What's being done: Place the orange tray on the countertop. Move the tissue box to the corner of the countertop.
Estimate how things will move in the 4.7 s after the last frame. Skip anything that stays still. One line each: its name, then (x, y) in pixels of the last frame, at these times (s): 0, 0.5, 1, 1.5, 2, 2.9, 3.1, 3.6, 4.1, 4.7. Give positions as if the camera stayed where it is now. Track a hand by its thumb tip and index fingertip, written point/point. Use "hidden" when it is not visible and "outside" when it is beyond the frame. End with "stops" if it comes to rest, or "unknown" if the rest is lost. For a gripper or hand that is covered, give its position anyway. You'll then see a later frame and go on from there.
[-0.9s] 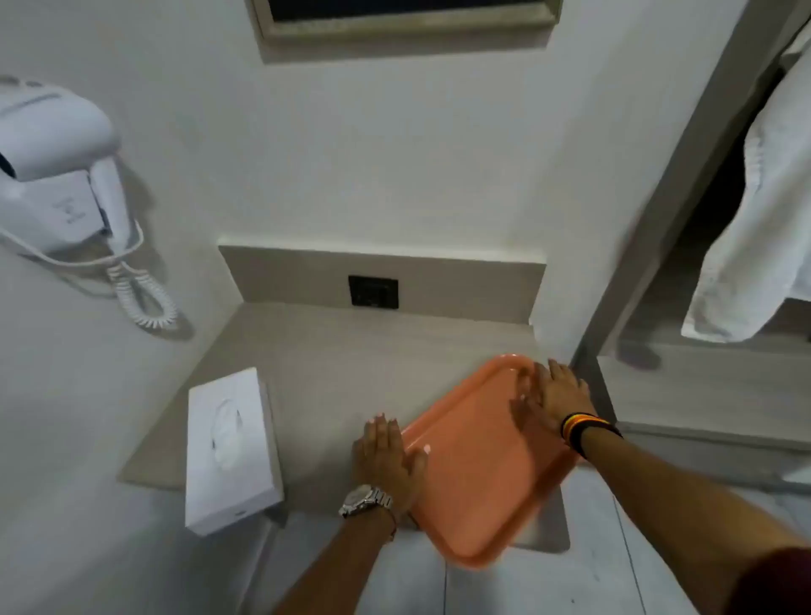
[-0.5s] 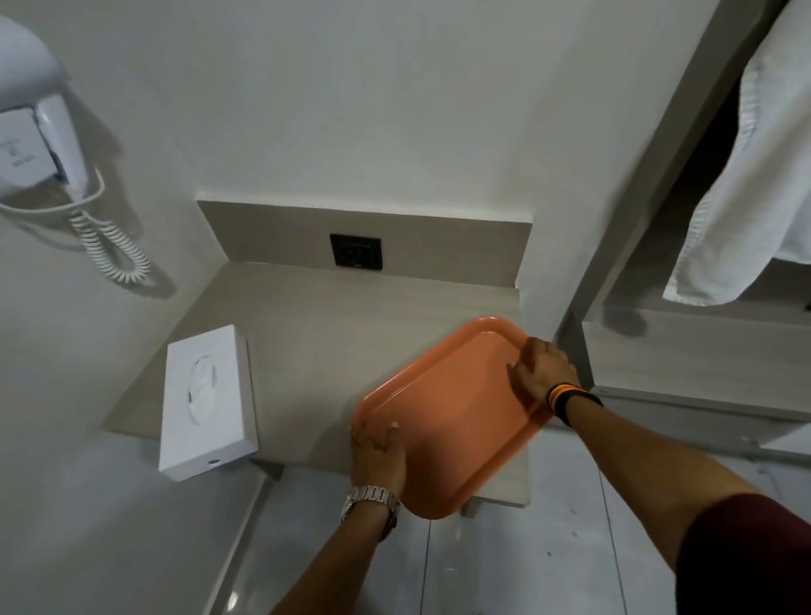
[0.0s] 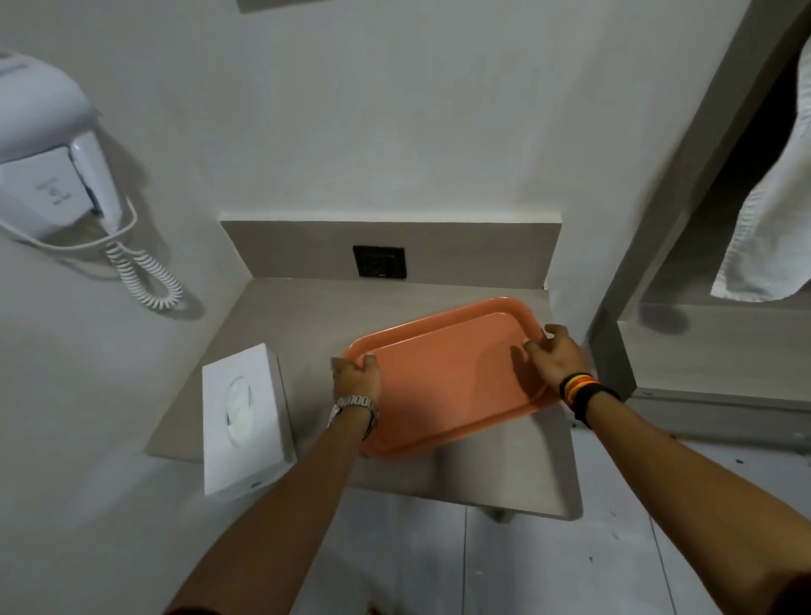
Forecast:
orange plastic tray: (450, 377) (421, 357) (415, 351) (412, 323) stops
white tissue box: (245, 420) (245, 420) (245, 420) (245, 420) (245, 420) (252, 414) (250, 403) (254, 323) (253, 322) (246, 320)
left hand: (367, 353)/(335, 360) (343, 313)/(333, 309) (370, 423)/(355, 387) (363, 390)/(347, 358) (343, 373)/(331, 343) (201, 433)/(214, 433) (197, 423)/(212, 417) (204, 328)/(213, 331) (219, 340)/(208, 329) (264, 380)/(244, 349)
right hand: (524, 340)/(547, 328) (481, 344)/(501, 340) (418, 427)/(435, 388) (414, 395)/(431, 362) (385, 379)/(399, 345) (257, 435)/(263, 413) (251, 423)/(264, 399) (244, 338)/(260, 320) (238, 343)/(253, 325) (284, 398)/(297, 367)

